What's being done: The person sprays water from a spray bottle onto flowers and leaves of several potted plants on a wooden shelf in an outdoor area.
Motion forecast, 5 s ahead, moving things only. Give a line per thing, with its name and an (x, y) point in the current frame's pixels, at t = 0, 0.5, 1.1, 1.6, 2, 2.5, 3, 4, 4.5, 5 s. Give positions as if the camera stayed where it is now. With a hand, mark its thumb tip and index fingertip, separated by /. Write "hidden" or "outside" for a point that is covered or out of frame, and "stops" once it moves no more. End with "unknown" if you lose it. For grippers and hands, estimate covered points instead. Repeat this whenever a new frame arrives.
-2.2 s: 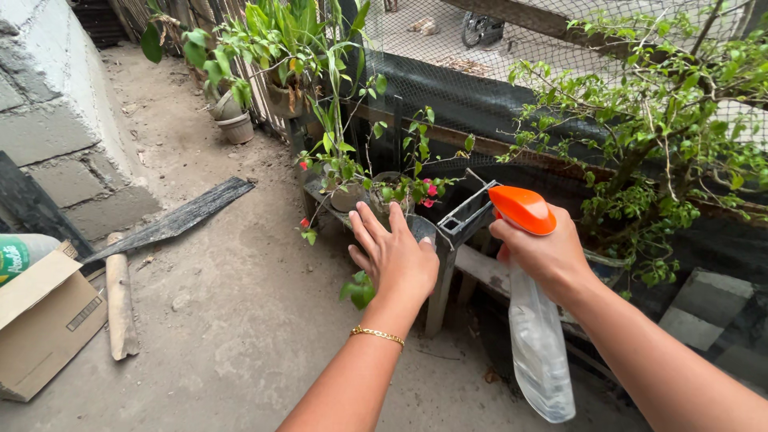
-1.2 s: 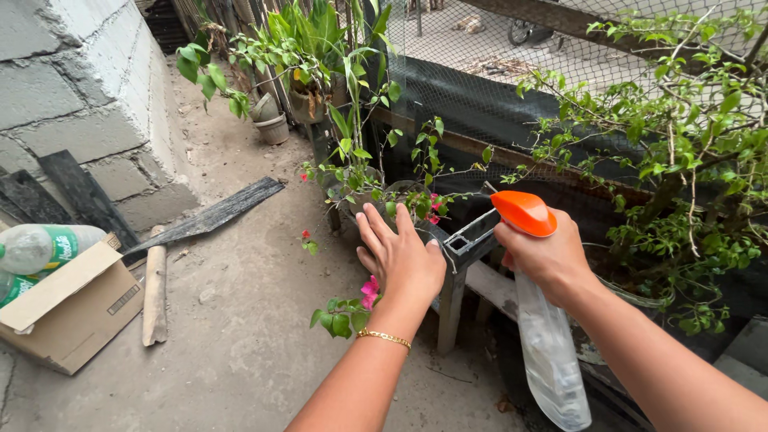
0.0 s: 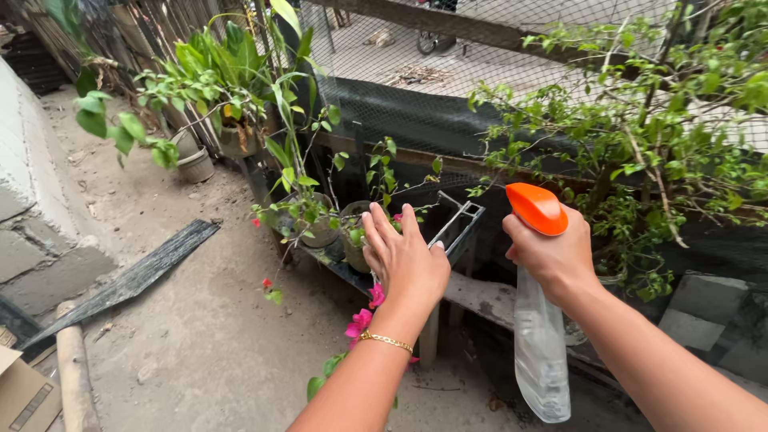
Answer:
clear spray bottle with orange trigger head: (538, 302) (493, 289) (478, 296) (474, 308) (476, 319) (469, 320) (473, 323) (522, 314) (532, 314) (533, 314)
left hand: (437, 247)/(403, 207) (404, 248)/(369, 209) (386, 247)/(351, 211) (379, 252)/(345, 218) (376, 257)/(341, 222) (378, 261)/(342, 225) (384, 263)/(346, 226) (417, 261)/(371, 224) (426, 257)/(380, 223) (424, 259)/(379, 225)
right hand: (508, 219)/(514, 224) (465, 215)/(471, 210) (438, 221)/(443, 217) (429, 236)/(433, 234) (428, 247)/(433, 249) (420, 249)/(424, 248) (419, 251)/(422, 251) (464, 249)/(466, 247) (474, 246)/(476, 250) (473, 249)/(476, 249)

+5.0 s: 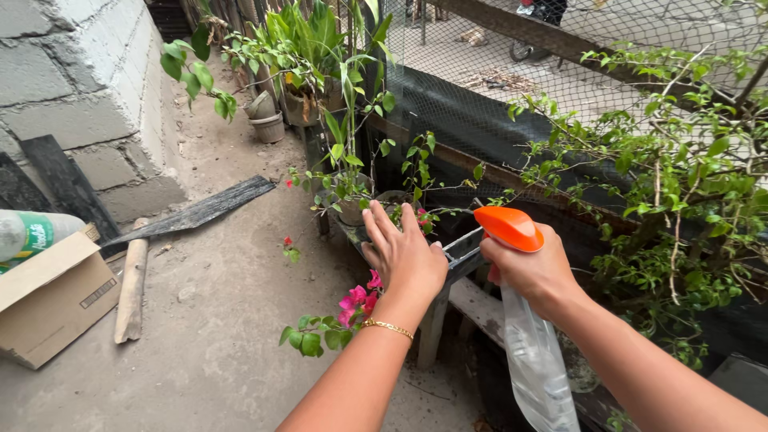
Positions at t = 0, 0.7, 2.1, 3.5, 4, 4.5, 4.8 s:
clear spray bottle with orange trigger head: (528, 323) (542, 331) (497, 323) (430, 291) (390, 268) (333, 289) (334, 295)
left hand: (436, 246)/(402, 205) (453, 247)/(416, 202) (413, 252)/(383, 207) (402, 252)/(381, 204) (405, 236)/(408, 194) (367, 218)/(355, 210) (365, 232)/(353, 218)
right hand: (484, 246)/(488, 247) (497, 250)/(499, 250) (461, 244)/(467, 246) (405, 216)/(417, 219) (361, 197)/(378, 198) (390, 214)/(422, 204) (404, 224)/(436, 212)

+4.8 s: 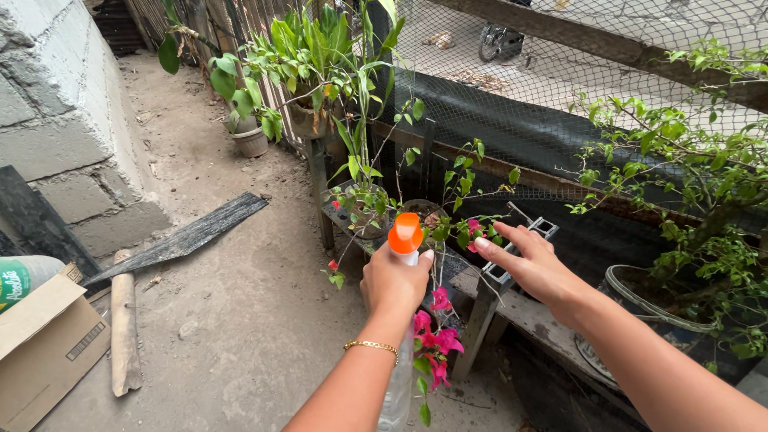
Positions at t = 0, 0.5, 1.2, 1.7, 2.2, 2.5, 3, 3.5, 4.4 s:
clear spray bottle with orange trigger head: (403, 330) (396, 332) (356, 328) (334, 322) (329, 325) (323, 332) (314, 333) (301, 317) (308, 306)
left hand: (431, 255)/(409, 240) (429, 249)/(409, 253) (390, 248)/(376, 242) (367, 239)/(354, 236) (358, 243)/(340, 236) (348, 248)/(327, 238) (340, 244)/(320, 246) (328, 239)/(315, 241) (350, 244)/(343, 234)
right hand: (480, 243)/(497, 225) (480, 249)/(501, 231) (451, 261)/(480, 237) (446, 268)/(476, 242) (448, 270)/(471, 245) (450, 275)/(469, 249) (445, 277)/(466, 250) (424, 274)/(455, 249) (412, 273)/(454, 253)

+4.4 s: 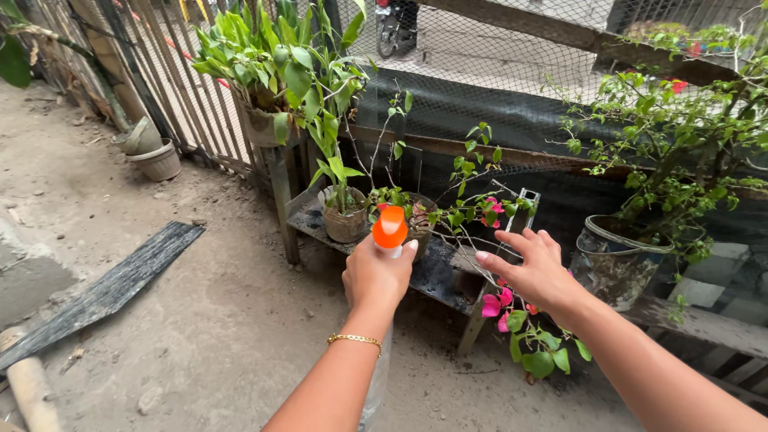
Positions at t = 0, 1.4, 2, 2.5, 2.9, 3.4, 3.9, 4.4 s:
clear spray bottle with orange trigger head: (382, 319) (421, 311) (450, 308) (461, 304) (453, 296) (461, 277) (472, 264) (474, 252)
left hand: (415, 244)/(396, 236) (469, 251)/(453, 240) (502, 250)/(487, 235) (513, 246)/(497, 231) (500, 236)/(483, 221) (509, 213)/(493, 203) (517, 200)/(497, 193) (513, 189)/(490, 182)
right hand: (480, 260)/(499, 235) (514, 268)/(546, 242) (541, 271)/(575, 247) (554, 273)/(585, 250) (549, 266)/(580, 244) (553, 252)/(581, 231) (558, 243)/(582, 224) (553, 238)/(572, 219)

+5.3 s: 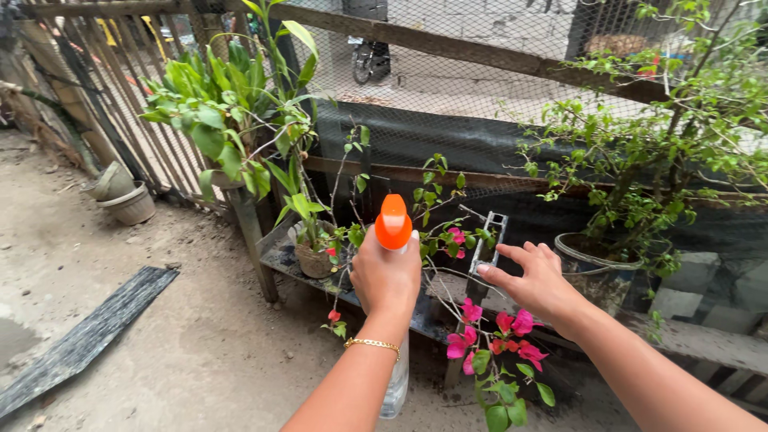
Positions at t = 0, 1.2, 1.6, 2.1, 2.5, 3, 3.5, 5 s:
clear spray bottle with orange trigger head: (392, 305) (385, 297) (397, 306) (427, 282) (427, 285) (431, 291) (435, 304) (374, 304)
left hand: (415, 235)/(394, 223) (415, 231)/(398, 225) (420, 264)/(367, 200) (386, 240)/(337, 204) (361, 243)/(317, 213) (344, 254)/(306, 224) (340, 257)/(303, 229) (294, 262)/(256, 235)
right hand: (482, 273)/(502, 249) (363, 265)/(369, 207) (378, 253)/(384, 224) (403, 199)/(412, 193) (402, 200)/(414, 189) (405, 206)/(416, 197) (404, 222)/(414, 215) (337, 239)/(343, 233)

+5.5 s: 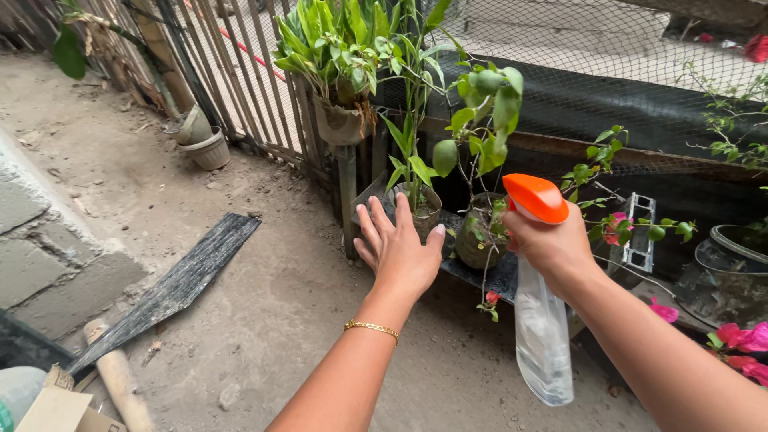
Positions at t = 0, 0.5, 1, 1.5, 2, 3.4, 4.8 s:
clear spray bottle with orange trigger head: (539, 292) (515, 302) (494, 305) (481, 304) (485, 294) (491, 273) (418, 253)
left hand: (441, 231)/(398, 197) (423, 227)/(382, 190) (404, 231)/(367, 191) (393, 231)/(359, 190) (393, 221)/(357, 182) (406, 207)/(373, 168) (378, 189)/(359, 154)
right hand: (504, 215)/(506, 213) (478, 218)/(484, 217) (456, 221)/(464, 220) (449, 217)/(455, 219) (453, 214)/(462, 212) (461, 205)/(469, 202) (403, 187)/(412, 183)

